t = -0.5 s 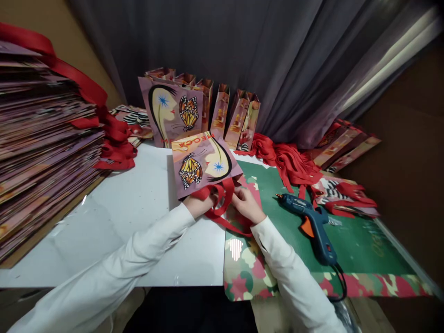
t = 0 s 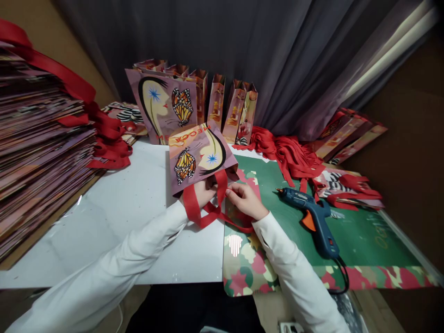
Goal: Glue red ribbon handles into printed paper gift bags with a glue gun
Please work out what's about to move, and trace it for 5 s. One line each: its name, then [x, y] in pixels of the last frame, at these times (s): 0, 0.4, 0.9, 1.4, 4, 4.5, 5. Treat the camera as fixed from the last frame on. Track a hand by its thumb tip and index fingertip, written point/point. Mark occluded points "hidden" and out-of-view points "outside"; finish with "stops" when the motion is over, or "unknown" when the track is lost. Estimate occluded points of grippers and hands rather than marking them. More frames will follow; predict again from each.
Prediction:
purple butterfly gift bag with red handles: [201, 159] [201, 158] [202, 157] [201, 157] [211, 169] [222, 173] [226, 176]
right hand: [224, 191]/[228, 198] [225, 190]/[228, 197] [224, 191]/[228, 198] [225, 189]/[227, 196] [229, 199]/[220, 186] [227, 153]/[232, 153] [226, 155]/[226, 149]

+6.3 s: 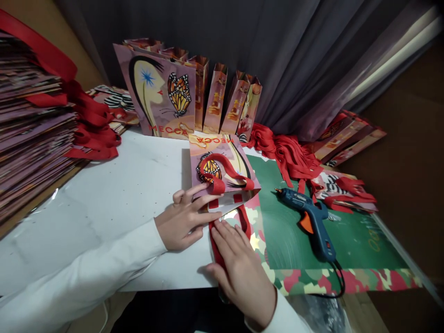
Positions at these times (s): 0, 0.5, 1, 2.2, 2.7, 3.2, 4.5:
blue hot glue gun: [311, 212] [311, 212] [311, 212] [355, 212] [366, 214] [332, 204] [375, 147]
right hand: [210, 263]/[213, 229] [212, 265]/[212, 234] [235, 236]/[236, 217] [335, 246]/[326, 236] [335, 244]/[331, 227] [317, 225]/[319, 222] [344, 171]/[348, 168]

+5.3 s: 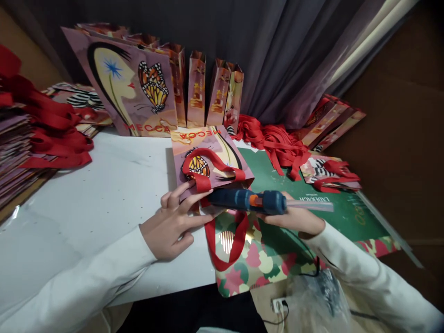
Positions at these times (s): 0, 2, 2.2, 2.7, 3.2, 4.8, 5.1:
blue hot glue gun: [253, 201] [266, 197] [255, 201] [277, 199] [248, 193] [265, 189] [266, 188]
right hand: [262, 217]/[258, 212] [280, 210]/[275, 208] [279, 211]/[273, 211] [286, 219]/[286, 217] [256, 213]/[253, 207] [278, 206]/[275, 198] [284, 203]/[279, 197]

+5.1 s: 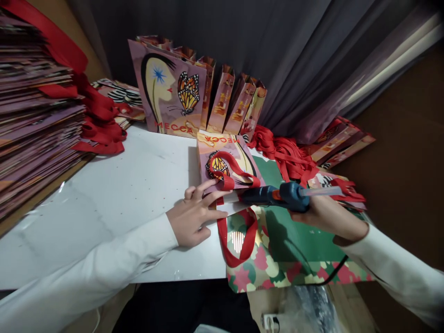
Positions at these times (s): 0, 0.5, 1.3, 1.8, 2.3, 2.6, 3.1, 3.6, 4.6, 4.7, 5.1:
blue hot glue gun: [279, 195] [271, 201] [302, 206] [272, 203] [277, 208] [276, 207] [275, 247] [291, 232] [312, 211] stops
left hand: [203, 227]/[229, 217] [205, 227]/[229, 217] [206, 228]/[228, 218] [205, 228]/[228, 218] [204, 227]/[232, 216] [203, 227]/[228, 219] [204, 227]/[228, 219] [205, 226]/[228, 217] [206, 222]/[229, 216] [209, 220]/[229, 216] [214, 213]/[228, 213]
right hand: [295, 211]/[291, 205] [293, 214]/[290, 214] [304, 229]/[305, 228] [282, 223]/[282, 220] [286, 231]/[284, 219] [291, 228]/[292, 223] [299, 230]/[282, 227] unknown

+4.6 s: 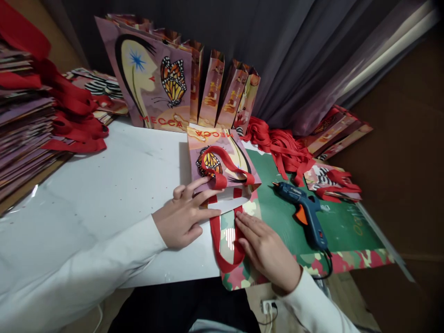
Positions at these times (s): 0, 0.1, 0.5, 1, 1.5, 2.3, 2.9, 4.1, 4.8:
left hand: [198, 221]/[222, 214] [201, 219]/[222, 214] [206, 211]/[221, 210] [207, 210]/[222, 210] [206, 204]/[222, 205] [207, 200]/[221, 198] [209, 190]/[195, 161] [203, 189]/[201, 176] [225, 205]/[226, 189]
right hand: [242, 238]/[234, 220] [243, 237]/[235, 221] [251, 232]/[240, 217] [242, 225]/[232, 209] [243, 222]/[232, 209] [242, 218]/[235, 205] [241, 190]/[246, 185] [241, 189]/[246, 184] [237, 212]/[227, 196]

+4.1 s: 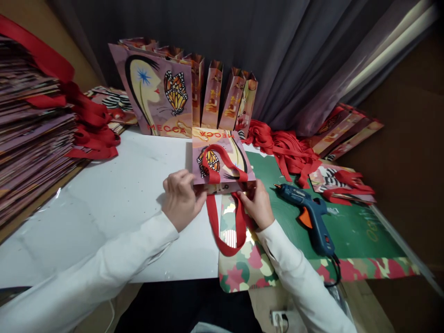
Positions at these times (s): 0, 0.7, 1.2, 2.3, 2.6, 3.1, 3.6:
left hand: [203, 191]/[199, 179] [225, 207]/[226, 191] [226, 207]/[235, 194] stops
right hand: [241, 191]/[246, 186] [236, 214]/[227, 198] [250, 203]/[244, 195] [279, 207]/[276, 220] [293, 213]/[289, 221] [320, 226]/[321, 217] [239, 186]/[248, 186]

